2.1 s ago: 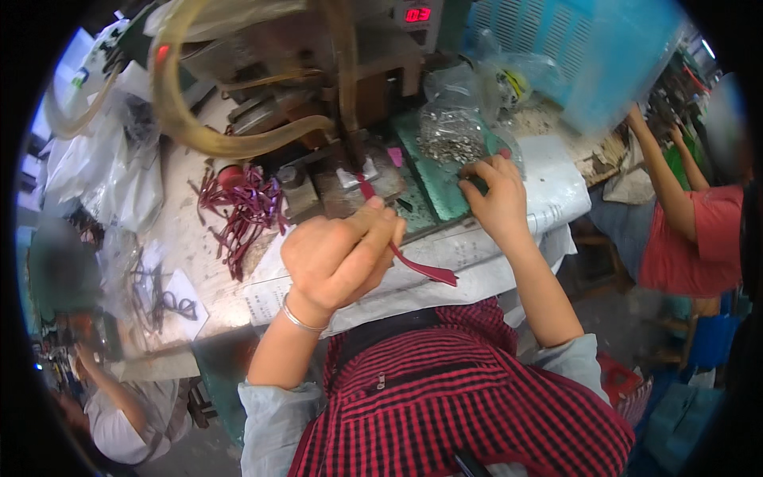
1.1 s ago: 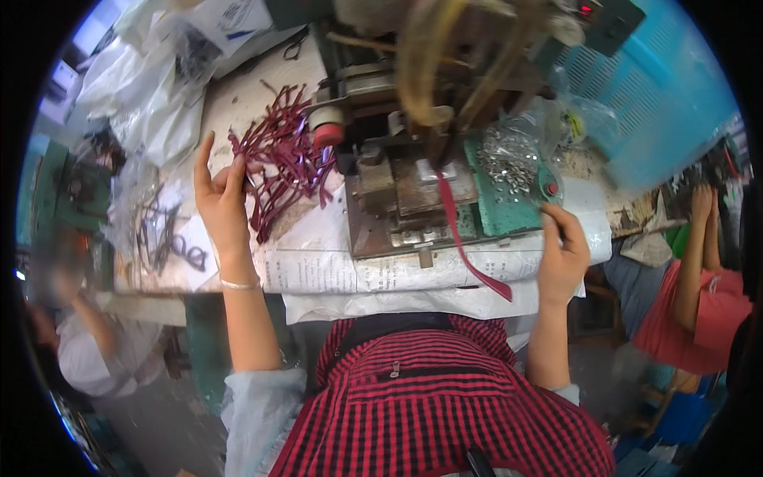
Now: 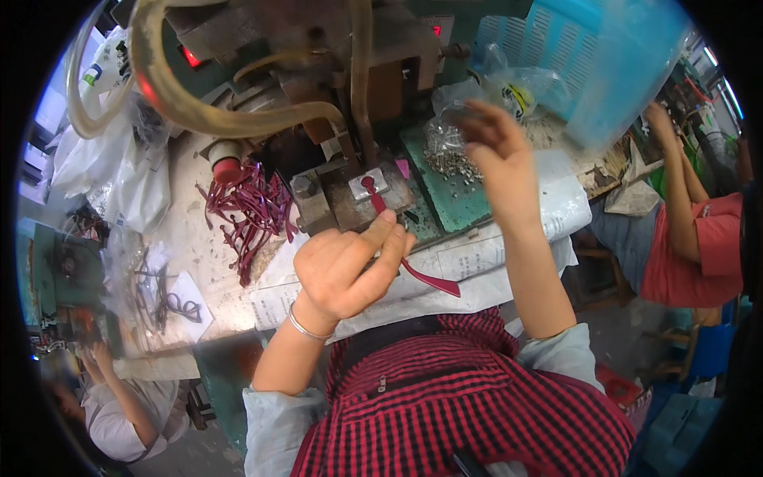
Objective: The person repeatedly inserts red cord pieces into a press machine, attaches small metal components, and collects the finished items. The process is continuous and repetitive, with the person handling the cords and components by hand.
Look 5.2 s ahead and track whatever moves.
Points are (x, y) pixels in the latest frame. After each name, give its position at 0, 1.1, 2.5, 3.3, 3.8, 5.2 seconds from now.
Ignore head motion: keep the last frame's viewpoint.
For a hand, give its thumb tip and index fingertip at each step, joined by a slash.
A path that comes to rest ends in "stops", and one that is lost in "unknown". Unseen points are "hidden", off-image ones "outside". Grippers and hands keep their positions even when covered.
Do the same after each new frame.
red plastic strip: (403, 259) (461, 290) stops
left hand: (402, 236)/(397, 230) (253, 230)/(251, 221) (411, 240)/(404, 238) (211, 244)/(204, 231) (233, 202)/(235, 185) (216, 273)/(217, 262)
right hand: (468, 150)/(468, 104) (479, 166)/(475, 157) (489, 138)/(501, 107) (470, 183)/(476, 181) (468, 194)/(472, 190) (488, 269)/(481, 255)

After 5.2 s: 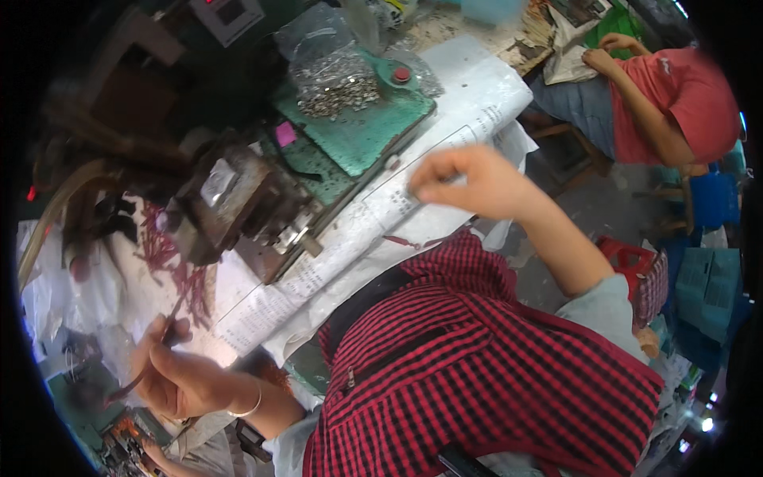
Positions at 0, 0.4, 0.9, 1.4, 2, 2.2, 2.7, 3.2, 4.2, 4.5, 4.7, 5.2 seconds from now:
red plastic strip: (155, 352) (169, 336) (271, 273) (276, 252) (273, 241) (273, 241) (273, 241) (257, 243) hidden hidden hidden hidden
red plastic strip: hidden hidden hidden hidden hidden hidden (180, 277) (130, 321) (403, 237) stops
left hand: (147, 345)/(146, 334) (160, 339)/(156, 325) (275, 236)/(258, 232) (281, 224)/(271, 226) (176, 354)/(164, 355) (182, 263)/(172, 260) (172, 281)/(166, 269) (102, 306)/(108, 290) (296, 271)/(280, 261) (145, 286)/(136, 278) (185, 230)/(177, 228) (167, 257)/(163, 262)
right hand: (424, 197)/(410, 183) (467, 233)/(471, 232) (357, 133)/(346, 118) (373, 93)/(365, 83) (377, 99)/(373, 93) (346, 99)/(343, 92) (337, 146)/(326, 136) (223, 171)/(221, 115) (378, 113)/(384, 108) (362, 86)/(358, 77) (370, 94)/(367, 86) (276, 115)/(265, 96)

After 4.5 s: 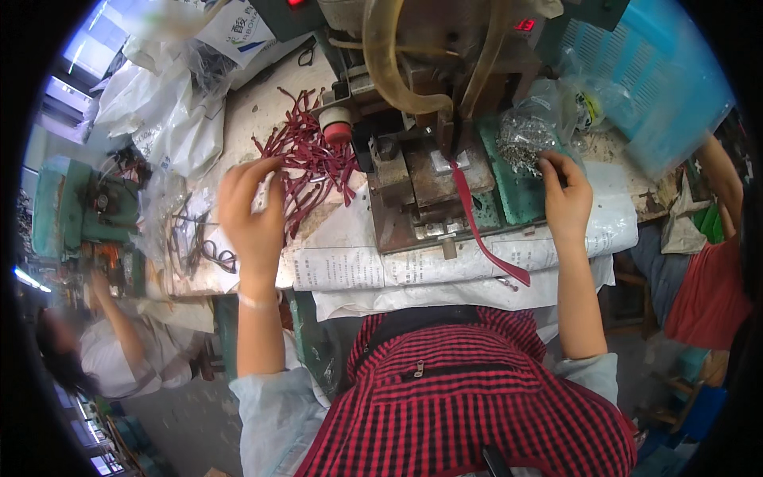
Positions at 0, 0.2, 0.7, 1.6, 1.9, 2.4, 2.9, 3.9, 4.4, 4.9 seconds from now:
red plastic strip: hidden hidden (286, 174) (466, 240) (460, 240) (492, 230) (492, 230) (467, 241) hidden hidden
red plastic strip: hidden hidden hidden hidden hidden hidden hidden (238, 194) (473, 244) (472, 246)
left hand: (278, 175)/(279, 163) (323, 160)/(317, 152) (296, 168)/(290, 169) (461, 217)/(465, 217) (461, 219)/(472, 214) (418, 258)/(421, 242) (302, 181)/(305, 169) (270, 185)/(270, 169) (475, 224)/(473, 217) (470, 230)/(475, 216)
right hand: (544, 163)/(544, 154) (542, 171)/(543, 163) (505, 148)/(506, 129) (510, 160)/(510, 131) (562, 158)/(562, 145) (529, 188)/(534, 186) (544, 166)/(547, 159) (452, 158)/(475, 114) (532, 182)/(525, 166) (522, 187)/(527, 183)

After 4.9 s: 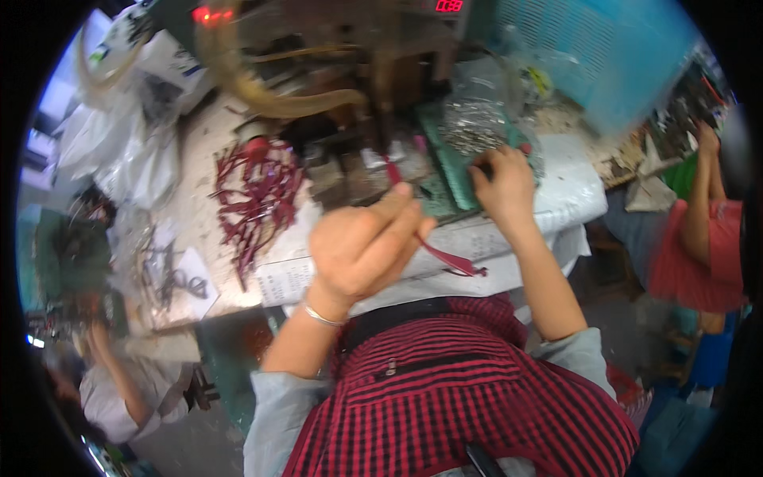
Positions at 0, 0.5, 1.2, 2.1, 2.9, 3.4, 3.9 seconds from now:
red plastic strip: hidden hidden (245, 186) (425, 237) (417, 224) stops
left hand: (418, 222)/(419, 207) (239, 196)/(243, 180) (253, 178)/(258, 176) (428, 231)/(423, 222) (284, 275)/(284, 267) (259, 179)/(257, 169) (239, 195)/(249, 195)
right hand: (477, 171)/(481, 166) (487, 150)/(489, 141) (418, 139)/(422, 110) (485, 166)/(478, 145) (502, 163)/(505, 159) (475, 168)/(477, 163) (479, 165)/(476, 153)

